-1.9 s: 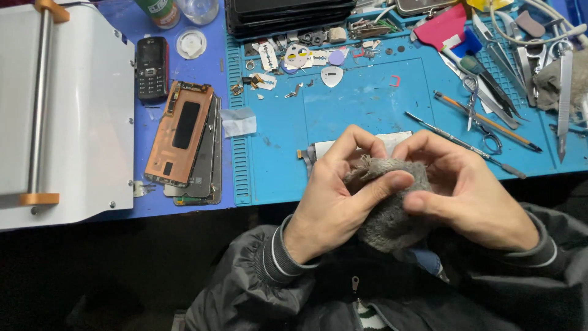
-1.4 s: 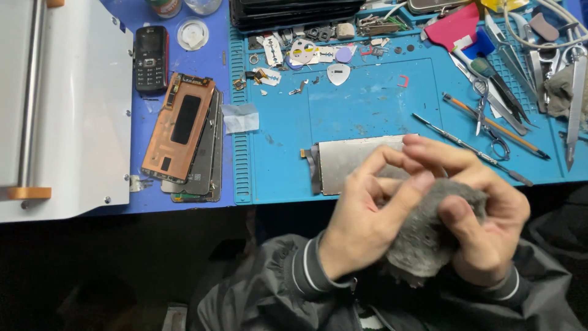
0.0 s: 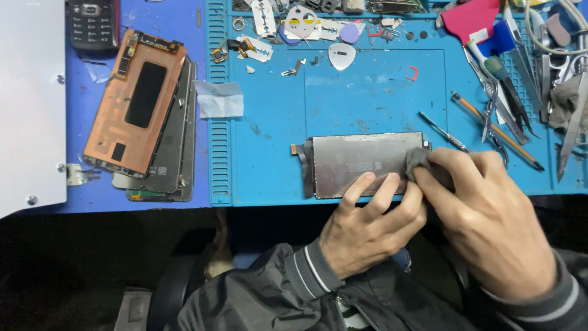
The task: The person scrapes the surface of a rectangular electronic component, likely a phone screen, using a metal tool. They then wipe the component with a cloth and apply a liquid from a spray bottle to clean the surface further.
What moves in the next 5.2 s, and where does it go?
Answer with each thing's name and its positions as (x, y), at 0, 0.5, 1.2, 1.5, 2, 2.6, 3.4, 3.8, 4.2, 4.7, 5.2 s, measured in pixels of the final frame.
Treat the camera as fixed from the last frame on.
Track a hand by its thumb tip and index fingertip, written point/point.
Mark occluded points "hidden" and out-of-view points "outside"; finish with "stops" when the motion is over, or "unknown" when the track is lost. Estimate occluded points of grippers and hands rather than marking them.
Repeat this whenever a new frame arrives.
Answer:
grey cleaning cloth: (426, 167) (504, 153) (321, 190) (288, 193) (157, 166) (175, 146) (218, 199) (235, 219) (297, 211) (426, 198) (465, 223)
clear spray bottle: outside outside outside outside outside (324, 215) outside outside outside stops
left hand: (413, 206)/(419, 199) (451, 241)/(454, 223) (325, 196)/(306, 198) (250, 184)/(259, 154) (103, 190)/(148, 129) (141, 163)/(167, 204) (159, 197)/(176, 234) (189, 189)/(209, 218) (274, 185)/(291, 198) (433, 187)/(405, 154) (440, 180)/(420, 159)
right hand: (432, 196)/(419, 168) (484, 151)/(495, 141) (328, 117)/(306, 49) outside unknown

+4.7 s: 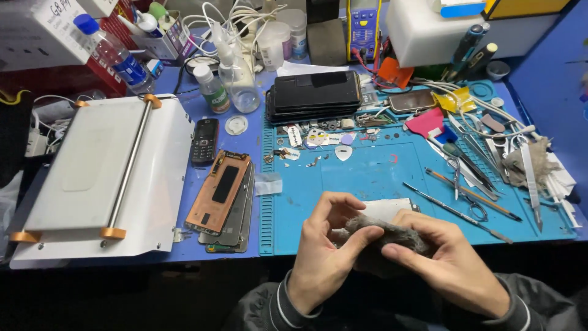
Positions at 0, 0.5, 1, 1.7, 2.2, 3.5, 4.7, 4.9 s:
grey cleaning cloth: (384, 241) (411, 256) (414, 245) (428, 222) (408, 216) (417, 216) (425, 217) (429, 226)
left hand: (381, 230)/(361, 210) (388, 227)/(376, 215) (406, 254)/(399, 252) (408, 256)/(417, 234) (412, 263)/(420, 248) (415, 260)/(420, 250) stops
right hand: (386, 248)/(396, 253) (421, 224)/(399, 237) (409, 252)/(392, 240) (435, 222)/(422, 226) (413, 223)/(412, 217) (431, 224)/(412, 217) (444, 228)/(419, 218) (453, 240)/(421, 225)

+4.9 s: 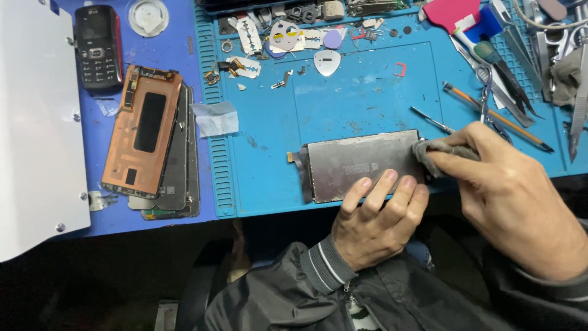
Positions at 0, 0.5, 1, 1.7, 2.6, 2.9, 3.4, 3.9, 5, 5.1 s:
grey cleaning cloth: (435, 154) (428, 156) (427, 152) (430, 148) (418, 157) (418, 155) (420, 151) (413, 146) stops
right hand: (463, 172)/(426, 155) (449, 171)/(422, 158) (463, 164)/(424, 158) (468, 150)/(425, 155) (465, 168)/(414, 163) (453, 165)/(416, 164) (462, 161)/(413, 157) (446, 160)/(408, 150) (453, 160)/(417, 159) (428, 169)/(418, 157)

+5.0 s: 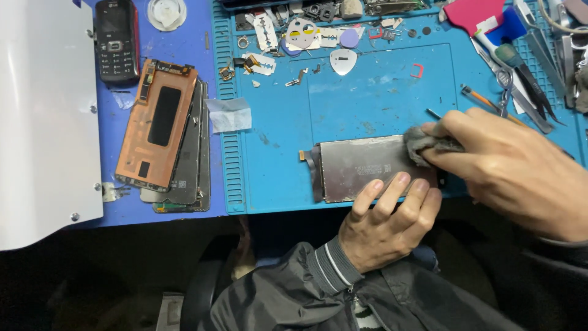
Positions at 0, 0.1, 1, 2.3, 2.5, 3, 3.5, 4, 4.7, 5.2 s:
grey cleaning cloth: (424, 146) (426, 148) (437, 150) (429, 147) (422, 151) (390, 148) (415, 150) (404, 158) (389, 155) (384, 165)
left hand: (430, 205)/(436, 194) (429, 207)/(435, 194) (430, 205)/(436, 194) (428, 208)/(436, 192) (427, 209)/(436, 192) (422, 211)/(433, 194) (428, 209)/(436, 191) (424, 209)/(437, 193) (420, 208)/(429, 198) (418, 214)/(438, 199)
right hand: (469, 163)/(432, 160) (442, 171)/(433, 158) (476, 154)/(436, 155) (458, 158)/(437, 159) (450, 162)/(425, 155) (401, 172)/(391, 153) (444, 163)/(417, 158) (425, 178)/(419, 173) (400, 175)/(396, 165) (398, 189)/(396, 180)

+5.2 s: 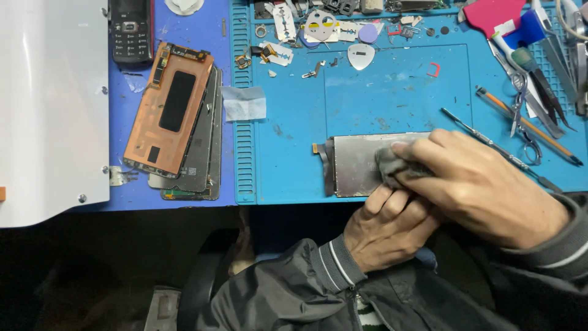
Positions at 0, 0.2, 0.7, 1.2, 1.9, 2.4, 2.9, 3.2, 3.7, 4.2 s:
grey cleaning cloth: (395, 165) (399, 161) (407, 163) (427, 151) (389, 168) (426, 153) (414, 156) stops
left hand: (428, 215)/(448, 201) (430, 214)/(446, 198) (428, 213)/(448, 193) (440, 214)/(451, 194) (430, 220)/(453, 208) (440, 219)/(454, 195) (441, 216)/(455, 195) (434, 217)/(452, 197) (435, 212)/(452, 195) (436, 219)/(454, 196)
right hand: (410, 190)/(406, 181) (411, 186)/(409, 172) (423, 194)/(419, 182) (445, 169)/(428, 156) (405, 187)/(406, 183) (448, 167)/(421, 154) (434, 178)/(422, 164) (430, 186)/(426, 173) (431, 177)/(425, 169) (434, 176)/(418, 161)

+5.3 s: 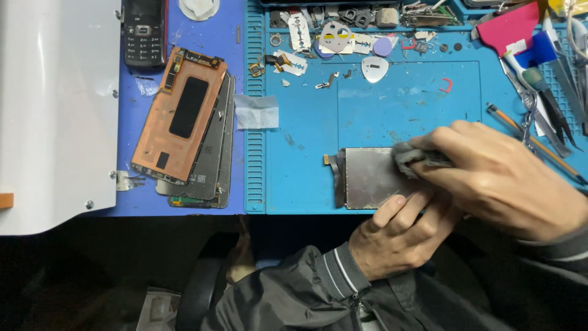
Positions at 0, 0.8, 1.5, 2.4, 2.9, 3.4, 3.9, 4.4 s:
grey cleaning cloth: (413, 159) (444, 153) (463, 158) (391, 158) (380, 161) (380, 159) (385, 157) (402, 159)
left hand: (439, 227)/(463, 206) (446, 225)/(463, 200) (455, 215)/(466, 206) (440, 224)/(459, 209) (436, 229)/(454, 213) (435, 230)/(453, 217) (437, 226)/(456, 211) (436, 225)/(460, 206)
right hand: (431, 191)/(420, 169) (473, 161)/(442, 155) (501, 165)/(463, 161) (410, 178)/(405, 169) (397, 179)/(393, 175) (394, 174)/(396, 170) (402, 175)/(400, 165) (421, 190)/(398, 166)

